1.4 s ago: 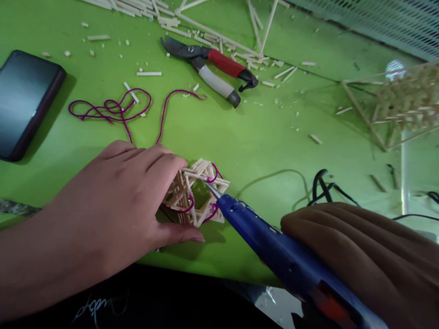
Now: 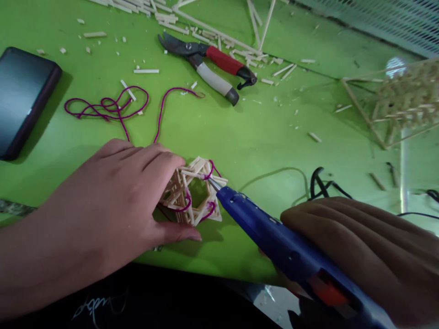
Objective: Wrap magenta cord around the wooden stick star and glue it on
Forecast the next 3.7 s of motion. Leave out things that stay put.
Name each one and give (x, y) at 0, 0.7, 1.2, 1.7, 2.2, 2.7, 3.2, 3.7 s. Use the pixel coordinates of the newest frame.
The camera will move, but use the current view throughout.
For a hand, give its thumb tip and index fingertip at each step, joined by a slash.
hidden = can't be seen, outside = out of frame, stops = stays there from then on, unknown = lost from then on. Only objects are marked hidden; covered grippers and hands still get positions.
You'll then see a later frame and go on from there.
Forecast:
blue hot glue gun: (295, 259) (333, 237) (294, 226) (281, 216) (282, 218) (296, 223) (315, 230) (310, 235)
wooden stick star: (193, 191) (192, 192) (194, 203) stops
magenta cord: (212, 168) (212, 168) (216, 170) (213, 164) (213, 155) (221, 154) (227, 159) (227, 160)
left hand: (206, 236)/(183, 174) (201, 235)/(184, 165) (213, 151)/(188, 161) (236, 164)/(196, 158) (218, 145)/(200, 147) (230, 142)/(213, 146) (245, 146)/(228, 156) (243, 143)/(225, 154)
right hand: (282, 239)/(263, 234) (311, 240)/(291, 221) (272, 223)/(281, 224) (267, 225)/(273, 219) (269, 227)/(271, 220) (266, 221)/(279, 221) (274, 224)/(278, 227) (265, 218)/(277, 226)

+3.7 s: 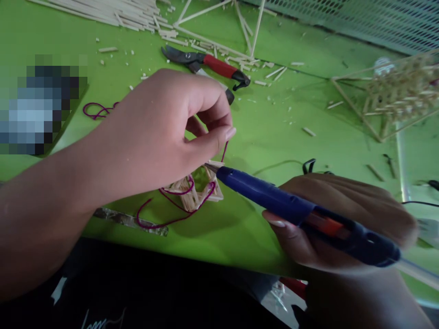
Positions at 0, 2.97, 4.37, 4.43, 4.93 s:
blue hot glue gun: (302, 212) (322, 224) (314, 220) (314, 220) (302, 210)
left hand: (236, 130)/(222, 143) (232, 129)/(215, 139) (233, 131)/(216, 144) stops
right hand: (262, 201)/(273, 208) (282, 213)/(281, 212) (280, 212)/(277, 209) (281, 212)/(276, 210) (267, 201)/(273, 203)

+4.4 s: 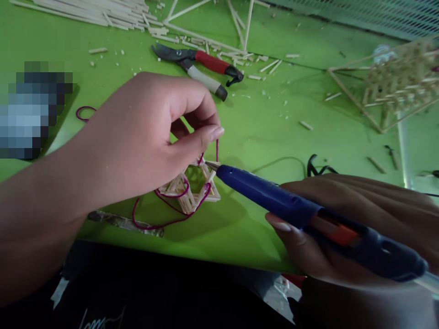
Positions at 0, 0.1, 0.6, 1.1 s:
blue hot glue gun: (309, 217) (309, 216) (296, 207) hidden
right hand: (276, 209)/(271, 207) (276, 209)/(271, 207) (261, 199)/(267, 201) unknown

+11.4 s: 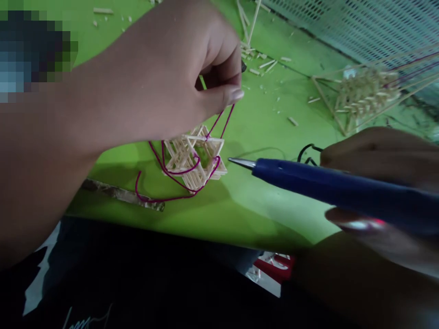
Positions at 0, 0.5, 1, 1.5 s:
blue hot glue gun: (357, 192) (376, 168) (328, 166) (303, 170)
magenta cord: (228, 119) (225, 116) (218, 115) (217, 116)
left hand: (243, 91)/(227, 108) (225, 97)/(214, 110) (221, 94)/(210, 113) (217, 99)/(209, 115)
right hand: (320, 215)/(294, 188) (288, 186)/(292, 161) (266, 170)/(278, 164) (255, 171)/(278, 169)

